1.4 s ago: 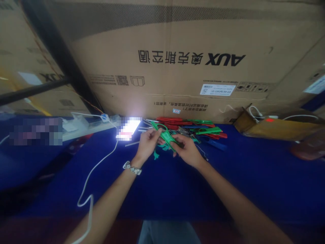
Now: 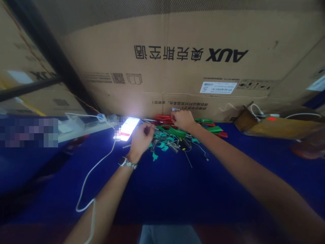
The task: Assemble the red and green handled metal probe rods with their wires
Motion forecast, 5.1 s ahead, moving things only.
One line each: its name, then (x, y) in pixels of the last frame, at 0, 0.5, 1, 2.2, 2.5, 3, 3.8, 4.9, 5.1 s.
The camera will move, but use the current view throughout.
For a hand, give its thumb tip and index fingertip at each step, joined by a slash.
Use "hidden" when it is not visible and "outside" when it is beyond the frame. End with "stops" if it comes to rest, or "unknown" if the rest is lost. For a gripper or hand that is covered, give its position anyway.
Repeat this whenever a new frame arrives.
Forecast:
red plastic handle shell: (170, 120) (152, 141) (141, 156) (172, 154) (168, 155) (164, 157) (161, 159) (158, 168) (158, 173)
metal probe rod: hidden hidden (147, 125) (152, 127) (151, 131) (139, 127) (147, 132) (147, 128) (148, 129)
left hand: (155, 127)/(154, 131) (144, 131)/(141, 135) (142, 145)/(134, 148) (162, 132)/(162, 140) (160, 127)/(163, 140) (150, 125)/(157, 134) (150, 128)/(160, 138) (162, 131)/(167, 142) (162, 131)/(164, 148)
right hand: (175, 120)/(173, 120) (164, 139)/(164, 137) (151, 140)/(150, 139) (162, 136)/(163, 139) (161, 143)/(165, 141) (158, 146)/(158, 148) (161, 146)/(160, 144) (159, 147)/(162, 145) (160, 147)/(161, 142)

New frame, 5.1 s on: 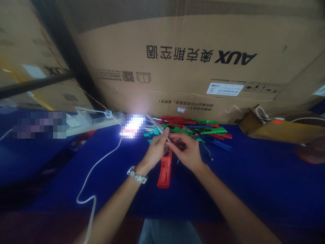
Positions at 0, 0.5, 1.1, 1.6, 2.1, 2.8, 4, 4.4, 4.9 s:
red plastic handle shell: (165, 168) (163, 161) (171, 141) (173, 141) (172, 140) (169, 138) (162, 128) (160, 128) (167, 132)
metal probe rod: (156, 126) (159, 124) (162, 124) (156, 125) (152, 128) (140, 124) (120, 119) (120, 120) (136, 123)
small igniter with wire: hidden hidden hidden hidden hidden hidden hidden (166, 142) (175, 143)
left hand: (170, 128)/(171, 145) (169, 128)/(173, 135) (175, 139)/(173, 133) (172, 132)/(172, 138) (171, 132)/(169, 138) (162, 128)/(161, 133) (146, 120)/(147, 122) (144, 121)/(146, 123) (156, 124)/(155, 127)
right hand: (168, 143)/(168, 139) (172, 140)/(168, 137) (176, 135)/(174, 134) (173, 138)/(168, 135) (173, 138)/(170, 131) (174, 148)/(172, 137) (164, 145)/(165, 145) (165, 145)/(166, 144) (177, 142)/(175, 139)

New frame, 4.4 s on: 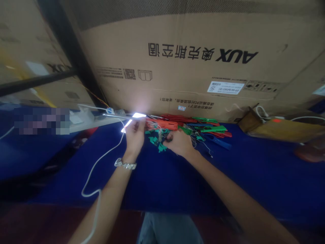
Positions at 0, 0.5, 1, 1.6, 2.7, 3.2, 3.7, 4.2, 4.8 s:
red plastic handle shell: (161, 125) (168, 129) (171, 132) (170, 130) (170, 135) stops
metal probe rod: (122, 117) (137, 120) (138, 120) (135, 120) (141, 119) stops
small igniter with wire: (167, 139) (176, 140) (172, 142) (169, 138) (173, 134) stops
short white wire: hidden (181, 147) (182, 165) (168, 163) stops
left hand: (146, 118)/(148, 120) (157, 121)/(157, 125) stops
right hand: (166, 142)/(167, 141) (178, 139)/(176, 135) (175, 148)/(172, 149) (170, 143)/(171, 143) (183, 139)/(177, 133) (177, 139)/(175, 137) (178, 139)/(177, 138) (178, 139)/(179, 140) (180, 134)/(180, 135)

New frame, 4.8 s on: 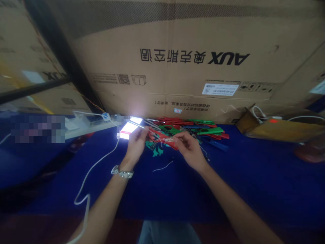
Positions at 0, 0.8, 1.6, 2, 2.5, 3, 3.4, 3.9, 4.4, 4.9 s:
right hand: (174, 138)/(174, 139) (175, 141)/(174, 137) (174, 144)/(168, 135) (174, 142)/(168, 133) (171, 140)/(169, 138) (171, 140)/(168, 141) (171, 144)/(168, 148) (171, 143)/(166, 147) (168, 144)/(165, 145) (166, 146)/(161, 146)

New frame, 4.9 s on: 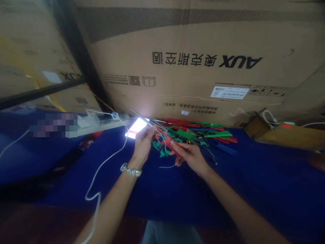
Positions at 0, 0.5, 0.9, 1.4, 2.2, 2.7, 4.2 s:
short white wire: (168, 167) (168, 167) (168, 167) (168, 163) (169, 142) (175, 160) (178, 152)
right hand: (174, 146)/(169, 147) (174, 145)/(171, 148) (180, 166)/(176, 162) (177, 157)/(176, 159) (177, 136)/(176, 140) (172, 144)/(176, 148) (171, 138)/(171, 140)

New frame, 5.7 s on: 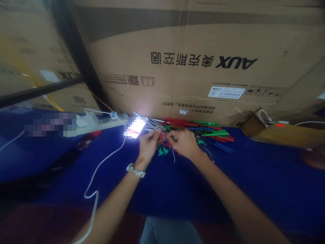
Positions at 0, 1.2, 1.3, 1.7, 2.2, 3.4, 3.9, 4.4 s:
metal probe rod: (146, 122) (146, 119) (145, 120) (142, 121) (142, 122) (147, 121) (141, 119) (140, 118)
short white wire: (173, 154) (172, 156) (172, 154) (169, 140) (167, 136) (169, 138) (166, 136) (166, 135)
left hand: (162, 129)/(163, 135) (161, 128)/(163, 130) (160, 127)/(163, 130) (159, 127)/(160, 129) (160, 127)/(161, 129) (167, 131)/(165, 130) (161, 128)/(160, 127) (160, 127)/(160, 127)
right hand: (169, 136)/(167, 138) (169, 138)/(167, 141) (168, 137)/(168, 138) (176, 131)/(178, 136) (172, 135)/(176, 142) (171, 137)/(173, 139) (173, 139)/(171, 134) (175, 137)/(169, 134)

